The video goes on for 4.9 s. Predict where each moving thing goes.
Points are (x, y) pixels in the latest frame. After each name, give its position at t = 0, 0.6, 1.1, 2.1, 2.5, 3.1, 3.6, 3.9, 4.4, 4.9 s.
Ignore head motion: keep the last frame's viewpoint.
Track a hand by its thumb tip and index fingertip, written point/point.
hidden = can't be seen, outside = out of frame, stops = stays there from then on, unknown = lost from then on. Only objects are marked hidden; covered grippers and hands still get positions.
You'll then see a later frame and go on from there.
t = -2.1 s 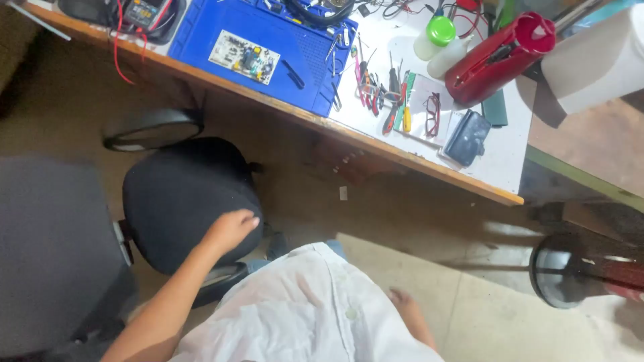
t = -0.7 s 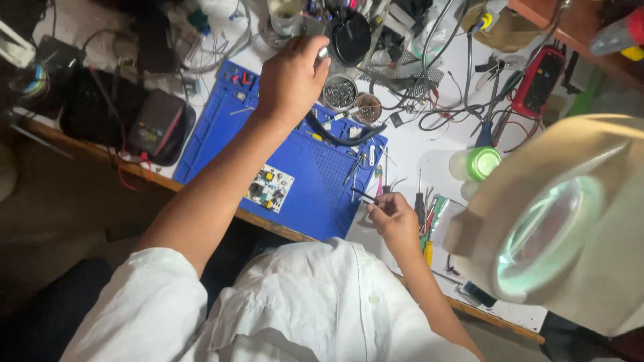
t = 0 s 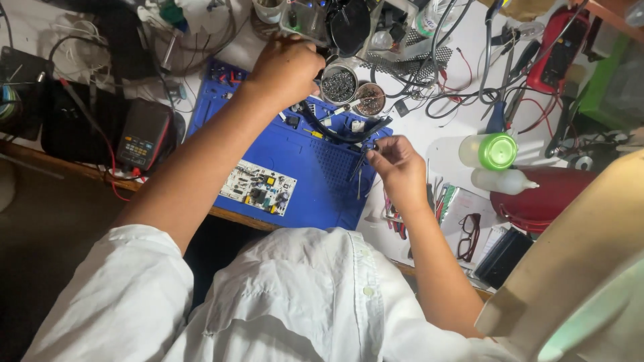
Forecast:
small thermostat with wire leads: (343, 109) (343, 109) (343, 109) (343, 109) (347, 107) (352, 105) (351, 95) (404, 198) (474, 335) (399, 315)
thin black stick: (370, 148) (338, 69) hidden hidden hidden hidden hidden hidden hidden hidden
left hand: (314, 91)/(312, 71) (307, 30)/(300, 33) (299, 60)/(297, 61) (335, 65)/(328, 59) (342, 109)/(345, 108) (350, 108)/(353, 102) (358, 101)/(351, 97) (402, 199)/(399, 188) (484, 338)/(481, 323) (405, 311)/(403, 308)
right hand: (370, 154)/(377, 151) (338, 77)/(340, 64) (337, 91)/(338, 63) (385, 230)/(384, 219) (394, 240)/(396, 230) (394, 242)/(395, 231) (395, 248)/(395, 234) (424, 259)/(422, 238) (479, 359)/(469, 350) (419, 340)/(411, 338)

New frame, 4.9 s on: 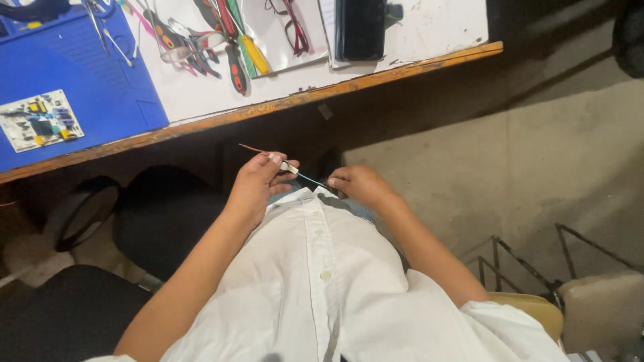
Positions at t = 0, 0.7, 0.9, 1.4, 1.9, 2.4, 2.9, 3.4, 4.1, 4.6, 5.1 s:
small thermostat with wire leads: (287, 167) (268, 178) (267, 179) (272, 185) (280, 165) hidden hidden hidden hidden hidden hidden
wooden drawer with scrap wires: hidden hidden hidden (302, 76) (301, 109) (299, 101) hidden hidden hidden hidden hidden
left hand: (280, 157)/(285, 157) (260, 173)/(268, 172) (257, 176)/(267, 173) (262, 184)/(273, 181) (269, 163)/(278, 161) (290, 211)/(299, 210) (289, 255)/(296, 253) (255, 250)/(257, 241) (193, 159)/(198, 146) (165, 99)/(174, 89) (182, 60)/(188, 51)
right hand: (331, 181)/(329, 185) (299, 156)/(302, 153) (296, 151)/(301, 143) (301, 112)/(301, 96) (302, 158)/(300, 149) (301, 139)/(297, 134) (331, 156)/(336, 145) (399, 217)/(403, 208) (306, 47)/(322, 22) (285, 14)/outside outside

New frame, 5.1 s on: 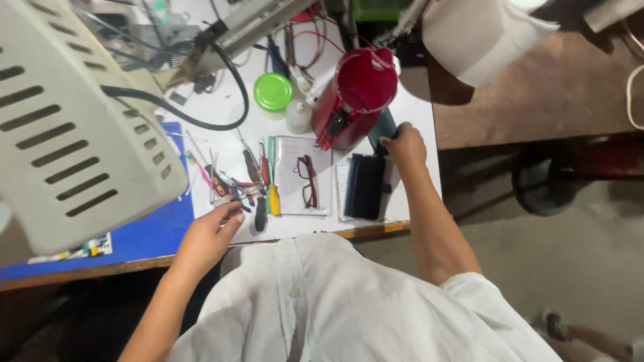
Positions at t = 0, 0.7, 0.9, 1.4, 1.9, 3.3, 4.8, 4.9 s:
red electric kettle: (355, 98) (355, 98) (355, 98) (355, 98) (355, 98) (355, 99) (562, 90) (561, 89)
dark green case: (383, 131) (306, 167) (212, 116) outside hidden hidden hidden hidden
left hand: (239, 217)/(239, 205) (307, 194)/(303, 190) (213, 125)/(180, 120) outside unknown
right hand: (382, 141)/(398, 132) (325, 198)/(315, 187) (315, 190)/(305, 182) (331, 213)/(324, 213) (352, 211)/(345, 203) (440, 236)/(430, 232) (580, 104)/(643, 65) (579, 105)/outside

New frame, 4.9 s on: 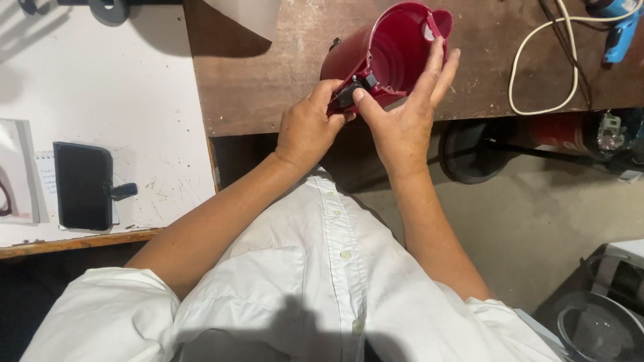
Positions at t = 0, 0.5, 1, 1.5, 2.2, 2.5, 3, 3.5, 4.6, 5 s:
red electric kettle: (384, 57) (385, 57) (392, 57) (370, 37) (342, 26) (339, 58) (359, 50) (365, 50) (376, 47) (376, 49)
small black knob: (334, 43) (335, 38) (338, 33) outside outside (385, 3) (396, 25) (410, 52) (398, 58) (399, 56)
left hand: (344, 112)/(341, 89) (349, 121)/(344, 92) (341, 118)/(351, 95) (432, 70)/(432, 56) (384, 121)/(377, 124) (374, 133)/(368, 130) (425, 87)/(412, 82) (406, 101)/outside (391, 110)/(368, 14) (388, 111)/(371, 11)
right hand: (355, 94)/(437, 38) (359, 96)/(437, 39) (403, 90)/(434, 56) (448, 59)/(430, 55) (426, 39)/(404, 33) (407, 34)/outside (419, 26)/(396, 16) (410, 50)/(404, 53) (407, 57)/(404, 63) (406, 58)/(404, 61)

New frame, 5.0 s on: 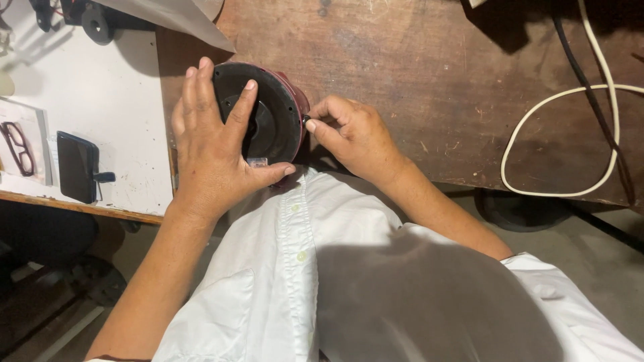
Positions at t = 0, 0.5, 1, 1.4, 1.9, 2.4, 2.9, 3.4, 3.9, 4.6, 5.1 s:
red electric kettle: (259, 118) (258, 117) (244, 118) (225, 129) (226, 130) (241, 121) (239, 119) (238, 114) (237, 115) (230, 119) (232, 121)
small black knob: (306, 121) (306, 121) (291, 130) (241, 131) (215, 141) (231, 120) (228, 107) (229, 102) (232, 106) (232, 112) (231, 113)
left hand: (295, 170)/(255, 81) (297, 171)/(254, 83) (265, 169)/(220, 85) (215, 187)/(155, 92) (204, 192)/(148, 111) (223, 152)/(165, 101) (231, 146)/(160, 102) (231, 143)/(166, 102) (233, 144)/(166, 101) (226, 118)/(221, 112) (227, 116)/(222, 114)
right hand: (312, 124)/(314, 125) (312, 125)/(315, 127) (297, 129)/(298, 134) (246, 132)/(242, 132) (224, 144)/(221, 144) (230, 122)/(231, 124) (230, 107)/(235, 112) (229, 103)/(236, 108) (231, 106)/(237, 108) (233, 113)/(238, 113) (230, 115)/(236, 115)

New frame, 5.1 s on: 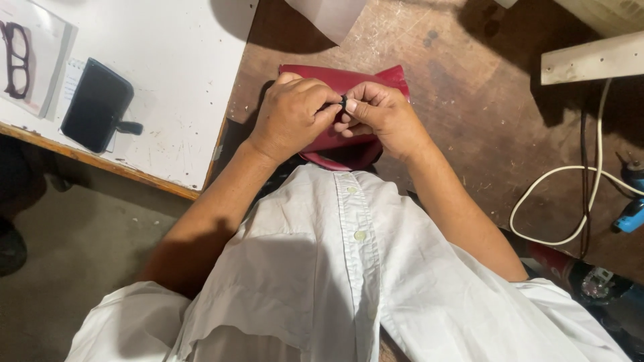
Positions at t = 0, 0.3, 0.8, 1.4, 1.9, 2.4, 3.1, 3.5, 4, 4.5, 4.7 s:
small black knob: (343, 103) (343, 102) (344, 102) (345, 100) (323, 112) (318, 110) (310, 122) (311, 122) (324, 119) stops
left hand: (337, 104)/(337, 101) (337, 104)/(336, 102) (326, 119)/(322, 85) (312, 139)/(298, 77) (314, 135)/(298, 70) (317, 138)/(297, 66) (320, 138)/(301, 74) (326, 137)/(302, 74) (323, 140)/(300, 71) (320, 143)/(299, 71) (319, 143)/(297, 72)
right hand: (344, 104)/(343, 105) (344, 103)/(343, 105) (348, 103)/(349, 106) (348, 101)/(349, 104) (327, 112)/(329, 121) (323, 112)/(325, 120) (310, 123)/(313, 129) (313, 123)/(315, 130) (327, 120)/(329, 130) stops

